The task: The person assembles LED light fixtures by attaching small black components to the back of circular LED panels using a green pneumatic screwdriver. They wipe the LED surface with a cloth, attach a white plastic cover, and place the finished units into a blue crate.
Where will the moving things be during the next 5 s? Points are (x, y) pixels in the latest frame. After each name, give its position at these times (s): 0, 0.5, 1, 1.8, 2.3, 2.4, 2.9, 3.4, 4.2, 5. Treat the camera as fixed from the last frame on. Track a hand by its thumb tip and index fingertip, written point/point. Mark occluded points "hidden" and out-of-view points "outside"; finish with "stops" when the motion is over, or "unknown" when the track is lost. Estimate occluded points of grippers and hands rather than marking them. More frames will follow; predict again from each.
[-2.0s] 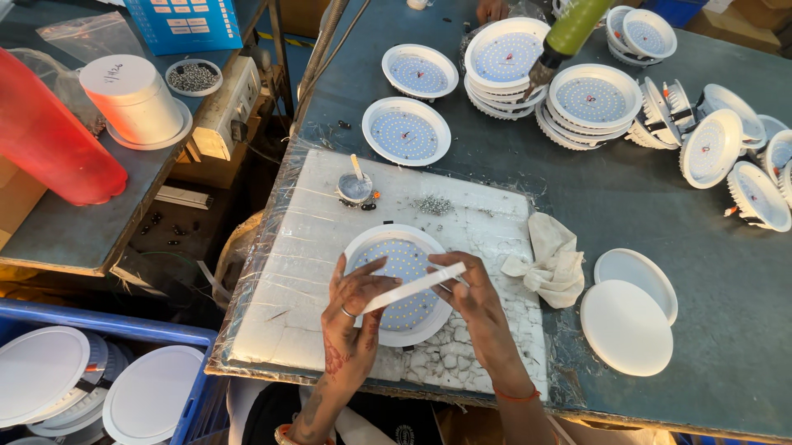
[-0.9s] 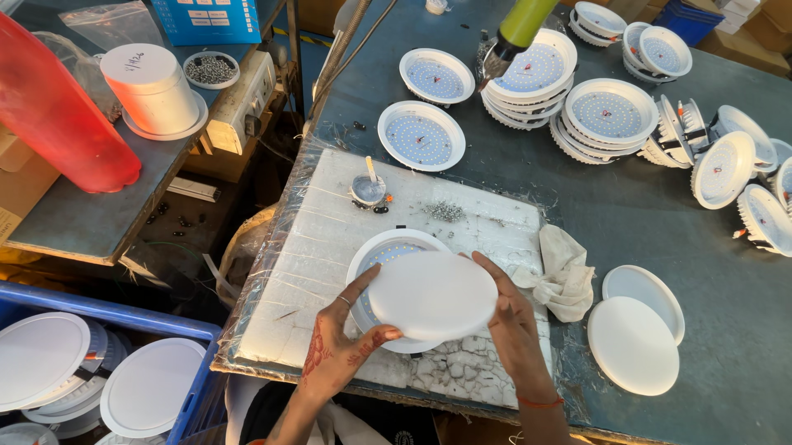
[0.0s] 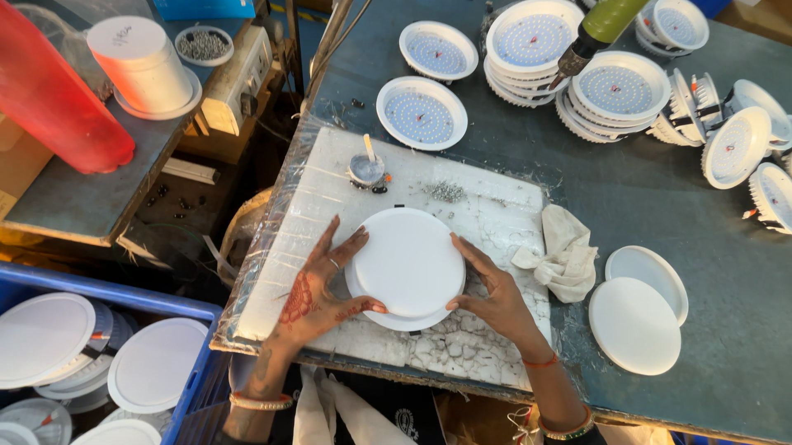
round white plastic cover: (410, 263) (406, 266) (406, 271) (425, 270) (448, 299) hidden hidden hidden hidden hidden
round white LED panel housing: (403, 273) (403, 273) (403, 269) (423, 264) (448, 285) (449, 290) (430, 315) (417, 316) (401, 323) (421, 321)
left hand: (378, 312)/(365, 235) (382, 325)/(371, 243) (391, 327)/(372, 246) (404, 279)/(374, 228) (433, 305)/(424, 264) (436, 310)/(427, 272) (432, 338)/(433, 265) (431, 354)/(437, 293) (415, 363)/(425, 330) (417, 352)/(427, 318)
right hand: (447, 312)/(455, 241) (441, 321)/(452, 247) (439, 324)/(449, 255) (454, 285)/(491, 246) (450, 306)/(483, 286) (458, 314)/(490, 289) (433, 342)/(438, 301) (461, 340)/(450, 309) (440, 332)/(428, 336) (463, 237)/(462, 233)

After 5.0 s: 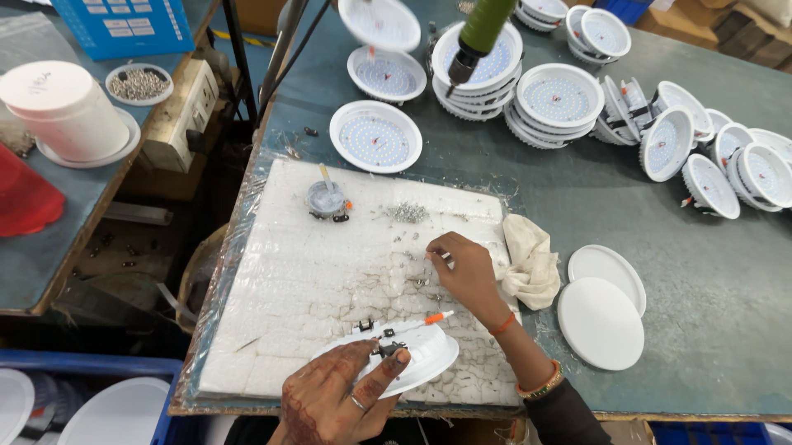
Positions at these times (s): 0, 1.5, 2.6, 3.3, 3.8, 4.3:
round white LED panel housing: (394, 356) (399, 341) (396, 339) (398, 324) (404, 340) (406, 338)
green pneumatic screwdriver: (485, 27) (463, 2) outside (582, 42) (646, 269) (638, 277)
left hand: (396, 381)/(401, 347) (401, 373)/(404, 330) (404, 365)/(404, 325) (411, 342)/(401, 296) (414, 367)/(418, 323) (421, 365)/(426, 318)
right hand: (431, 255)/(430, 250) (395, 167)/(397, 151) (467, 95)/(463, 57) (680, 25)/(561, 36) outside/(620, 272) outside/(602, 275)

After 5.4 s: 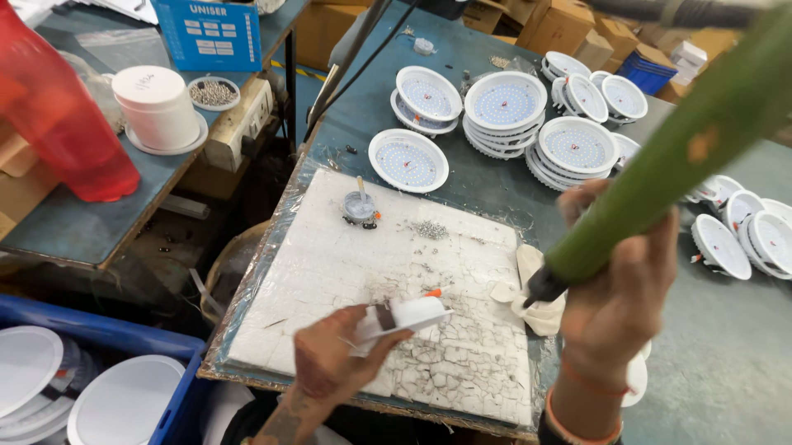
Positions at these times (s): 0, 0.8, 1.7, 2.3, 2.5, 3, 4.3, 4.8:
round white LED panel housing: (398, 321) (401, 335) (401, 340) (392, 344) (386, 346) (393, 349) (400, 332) (398, 331)
green pneumatic screwdriver: (662, 155) hidden (601, 92) (601, 92) (601, 92) hidden (568, 67) (581, 59)
left hand: (405, 334)/(381, 296) (394, 371)/(387, 310) (402, 370)/(405, 295) (411, 368)/(417, 324) (399, 364)/(419, 337) (401, 381)/(416, 340) (413, 358)/(415, 320) (414, 355)/(416, 318)
right hand: (638, 264)/(622, 215) (409, 353)/(413, 308) (413, 367)/(416, 317) (439, 330)/(424, 338) (436, 325)/(426, 346) (446, 275)/(430, 287) (487, 193)/(486, 175) (494, 183)/(495, 162)

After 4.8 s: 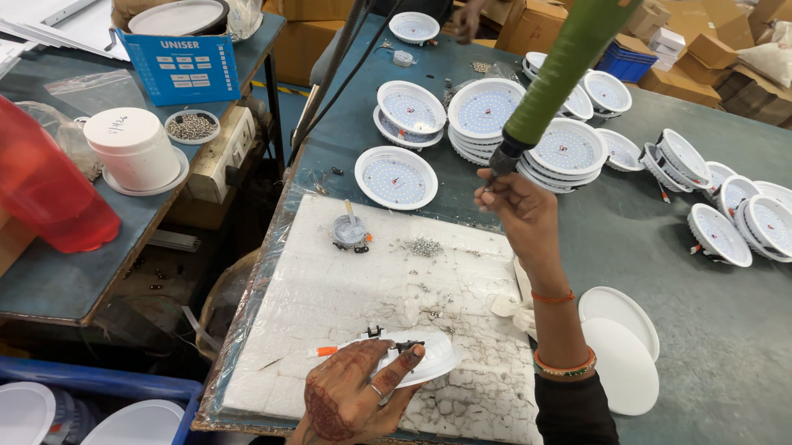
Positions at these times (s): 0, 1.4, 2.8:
green pneumatic screwdriver: (559, 68) (542, 25) (615, 276)
left hand: (418, 381)/(416, 344) (426, 384)/(427, 345) (429, 374)/(430, 333)
right hand: (484, 196)/(483, 174) (470, 136)/(487, 103) (751, 318)/(549, 289)

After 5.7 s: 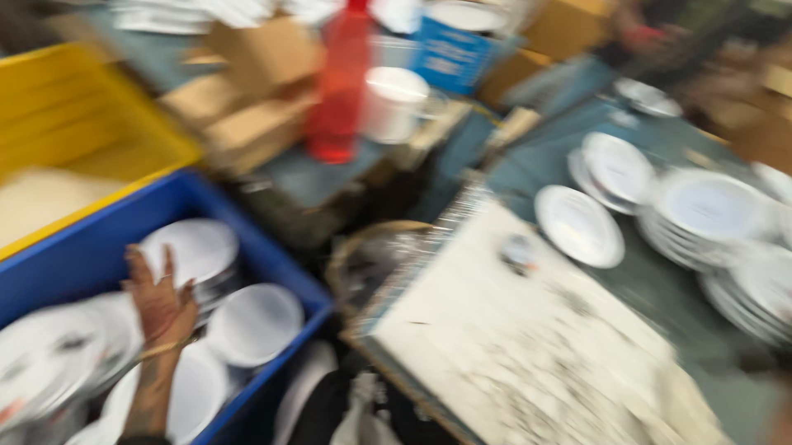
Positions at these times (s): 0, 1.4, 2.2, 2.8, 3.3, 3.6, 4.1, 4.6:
round white LED panel housing: (579, 226) (567, 344) (547, 365) stops
off-white wiping cloth: hidden (695, 428) (696, 391) (531, 404) (552, 390) (524, 386) (519, 387) (639, 375)
left hand: (202, 273)/(173, 229) (444, 312)/(442, 284) (474, 337)/(469, 306) (476, 344)/(470, 316) stops

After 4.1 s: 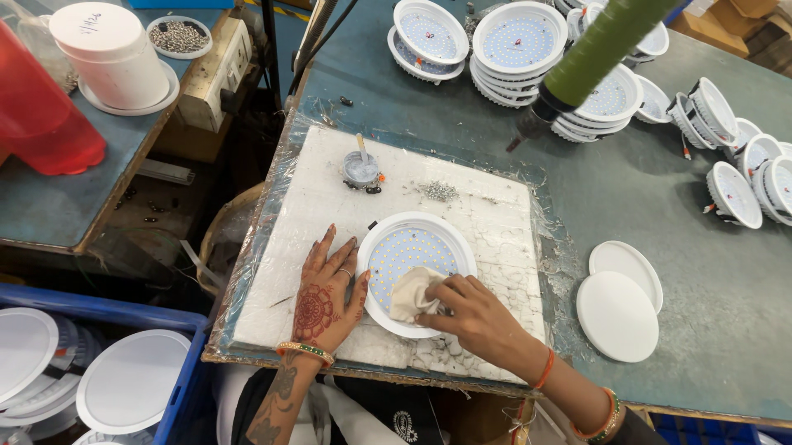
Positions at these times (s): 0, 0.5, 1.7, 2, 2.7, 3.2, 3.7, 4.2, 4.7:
off-white wiping cloth: (417, 294) (505, 230) (553, 228) stops
round white plastic cover: (616, 316) (616, 316) (616, 316) (616, 316) (606, 310) (497, 302) (416, 315) (374, 273) (381, 254)
left hand: (367, 274)/(355, 253) (368, 274)/(355, 251) (340, 282)/(335, 254) (337, 285)/(332, 258) (339, 284)/(333, 256) (475, 391)/(462, 335) (370, 343)/(365, 318) (324, 299)/(336, 276) (327, 258)/(327, 229)
right hand: (451, 316)/(422, 319) (524, 252)/(502, 246) (621, 290)/(644, 274) (571, 338)/(636, 297) (567, 346)/(622, 278) (485, 360)/(507, 265) (503, 279)/(496, 256) (457, 242)/(450, 229) (444, 292)/(465, 216)

